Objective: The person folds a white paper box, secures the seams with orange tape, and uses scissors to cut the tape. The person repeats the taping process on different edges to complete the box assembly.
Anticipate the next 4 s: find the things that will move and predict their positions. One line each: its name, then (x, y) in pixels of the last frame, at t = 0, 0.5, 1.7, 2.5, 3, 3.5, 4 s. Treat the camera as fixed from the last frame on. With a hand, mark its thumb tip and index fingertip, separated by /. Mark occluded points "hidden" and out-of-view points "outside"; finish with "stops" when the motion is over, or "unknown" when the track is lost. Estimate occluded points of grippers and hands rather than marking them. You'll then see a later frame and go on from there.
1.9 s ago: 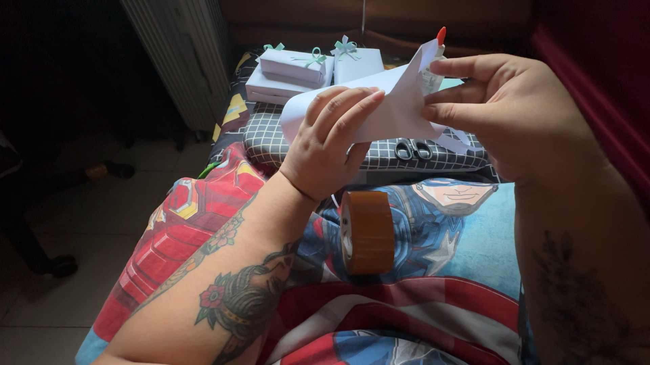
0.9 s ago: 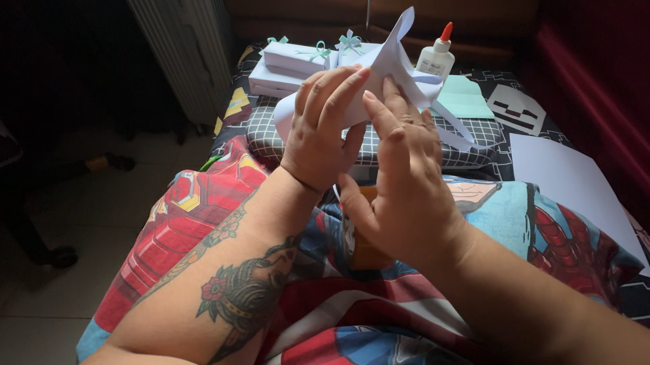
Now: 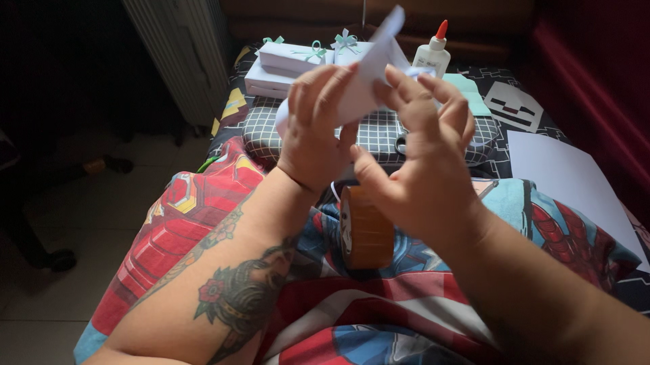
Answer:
white paper box with open flaps: (355, 86) (387, 93) (369, 63) (392, 91) (387, 98) (378, 85) (380, 93)
left hand: (354, 113)/(351, 66) (369, 124)/(365, 78) (365, 55)/(357, 25) (381, 95)/(388, 36) (376, 101)/(385, 40) (376, 59)/outside (384, 67)/(383, 44)
right hand: (363, 157)/(395, 76) (414, 126)/(432, 68) (405, 63)/(416, 30) (453, 40)/(451, 20) (450, 34)/(444, 28) (434, 47)/(414, 22) (432, 44)/(421, 12)

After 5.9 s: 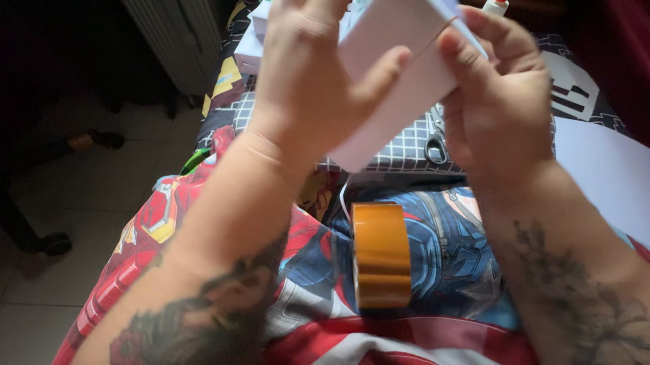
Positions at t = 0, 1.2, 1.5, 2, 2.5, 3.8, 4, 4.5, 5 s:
white paper box with open flaps: (398, 81) (363, 74) (364, 86) (387, 57) (380, 78) (374, 90) stops
left hand: (404, 59)/outside (333, 93)/(376, 87) (324, 99)/(353, 82) (336, 84)/(340, 73) (348, 112)/(341, 98) (387, 207)/(376, 195) (389, 210)/(384, 202) (403, 211)/(402, 194) (393, 179)/(399, 174)
right hand: (454, 45)/(456, 28) (424, 82)/(403, 87) (418, 102)/(395, 104) (402, 107)/(386, 104) (396, 116)/(402, 102) (391, 187)/(395, 183) (392, 185)/(393, 180) (400, 179)/(395, 168) (440, 131)/(454, 122)

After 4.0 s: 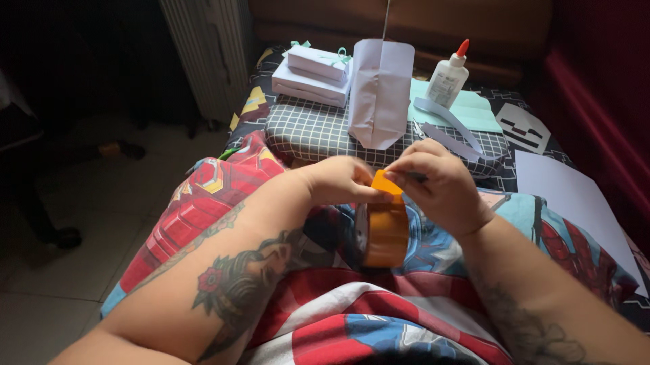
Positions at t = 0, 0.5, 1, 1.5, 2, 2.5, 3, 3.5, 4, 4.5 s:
black-handled scissors: (417, 133) (417, 133) (417, 133) (424, 144) (468, 183) (443, 191) (435, 188) (441, 174) (422, 148) (422, 147)
small piece of orange tape: hidden hidden hidden hidden hidden hidden hidden (378, 143) (392, 118) (390, 121)
left hand: (386, 201)/(381, 198) (398, 203)/(396, 191) (390, 177)/(395, 174) (387, 165)/(394, 171) (383, 165)/(390, 169) (386, 165)/(394, 173) (386, 164)/(394, 170) (370, 134)/(386, 139) (365, 74)/(401, 111) (364, 78)/(399, 119)
right hand: (390, 175)/(391, 170) (397, 170)/(393, 160) (430, 144)/(442, 138) (425, 164)/(439, 162) (486, 194)/(481, 183) (455, 207)/(448, 194) (448, 198)/(449, 194) (461, 181)/(455, 177) (426, 155)/(439, 155) (403, 110)/(400, 108)

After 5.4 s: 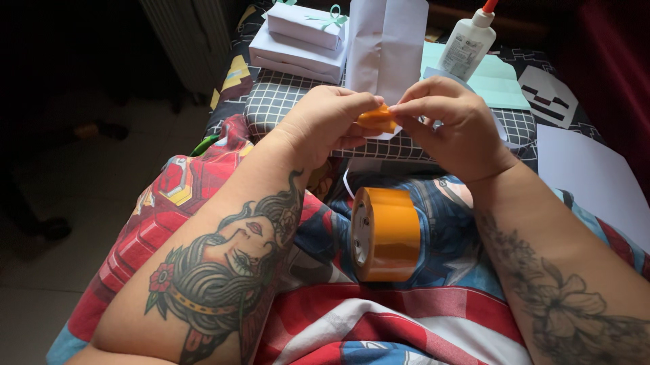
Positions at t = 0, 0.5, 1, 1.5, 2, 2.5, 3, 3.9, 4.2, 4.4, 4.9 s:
small piece of orange tape: (378, 119) (377, 117) (384, 99) (400, 121) (404, 122) (398, 127) (387, 122) (379, 125) (379, 124) (379, 123) (386, 118)
left hand: (380, 97)/(383, 111) (372, 102)/(372, 90) (373, 91)/(363, 59) (395, 110)/(381, 68) (384, 104)/(351, 82) (384, 124)/(369, 97) (374, 114)/(377, 113) (380, 108)/(379, 116) (376, 107)/(375, 119) (376, 109)/(376, 119) (375, 111)/(349, 87)
right hand: (398, 121)/(392, 113) (391, 126)/(384, 113) (421, 92)/(416, 75) (415, 108)/(406, 111) (419, 112)/(413, 114) (410, 122)/(407, 120) (401, 126)/(400, 120) (395, 124)/(395, 118) (396, 126)/(394, 119) (397, 127)/(393, 119) (395, 121)/(400, 110)

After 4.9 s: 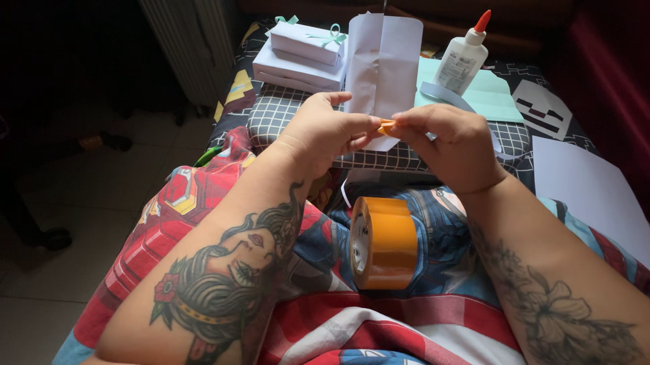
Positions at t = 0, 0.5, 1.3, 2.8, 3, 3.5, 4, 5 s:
small piece of orange tape: (386, 127) (394, 127) (385, 139) (378, 128) (380, 129) (374, 132) (371, 128) (374, 123)
left hand: (375, 120)/(349, 96) (381, 120)/(352, 73) (377, 133)/(340, 81) (361, 125)/(328, 64) (371, 128)/(343, 92) (368, 138)/(346, 95) (359, 126)/(357, 120) (357, 120)/(338, 98)
right hand: (395, 131)/(399, 119) (418, 118)/(419, 78) (394, 138)/(387, 130) (395, 131)/(390, 130) (398, 130)/(390, 129) (393, 133)/(388, 132) (390, 136)/(385, 126) (387, 138)/(387, 115)

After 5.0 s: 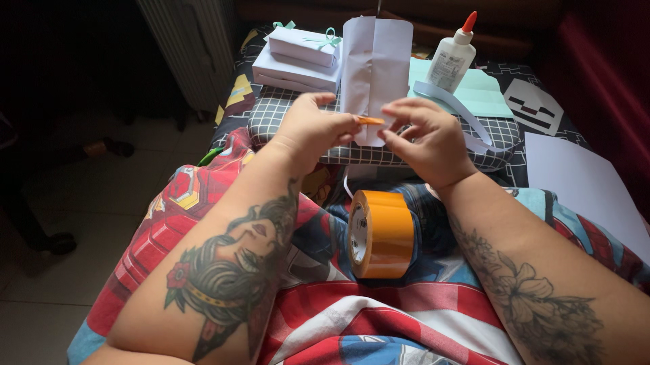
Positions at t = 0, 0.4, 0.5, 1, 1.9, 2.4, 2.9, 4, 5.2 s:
black-handled scissors: hidden hidden hidden hidden (419, 138) (438, 109) (412, 138) (405, 141) (439, 142)
small piece of orange tape: (370, 121) (376, 124) (376, 124) (378, 136) (357, 103) (338, 95) (351, 93) (365, 105) (352, 92)
left hand: (353, 117)/(334, 96) (371, 125)/(348, 88) (369, 124)/(345, 91) (350, 120)/(330, 85) (351, 109)/(330, 83) (333, 100)/(318, 79) (346, 97)/(356, 87) (357, 126)/(369, 107) (350, 125)/(342, 69)
right hand: (382, 134)/(381, 112) (384, 129)/(380, 129) (387, 126)/(382, 129) (394, 135)/(391, 139) (423, 150)/(439, 147) (446, 126)/(442, 126) (428, 147)/(429, 156) (422, 150)/(420, 155) (438, 140)/(445, 146)

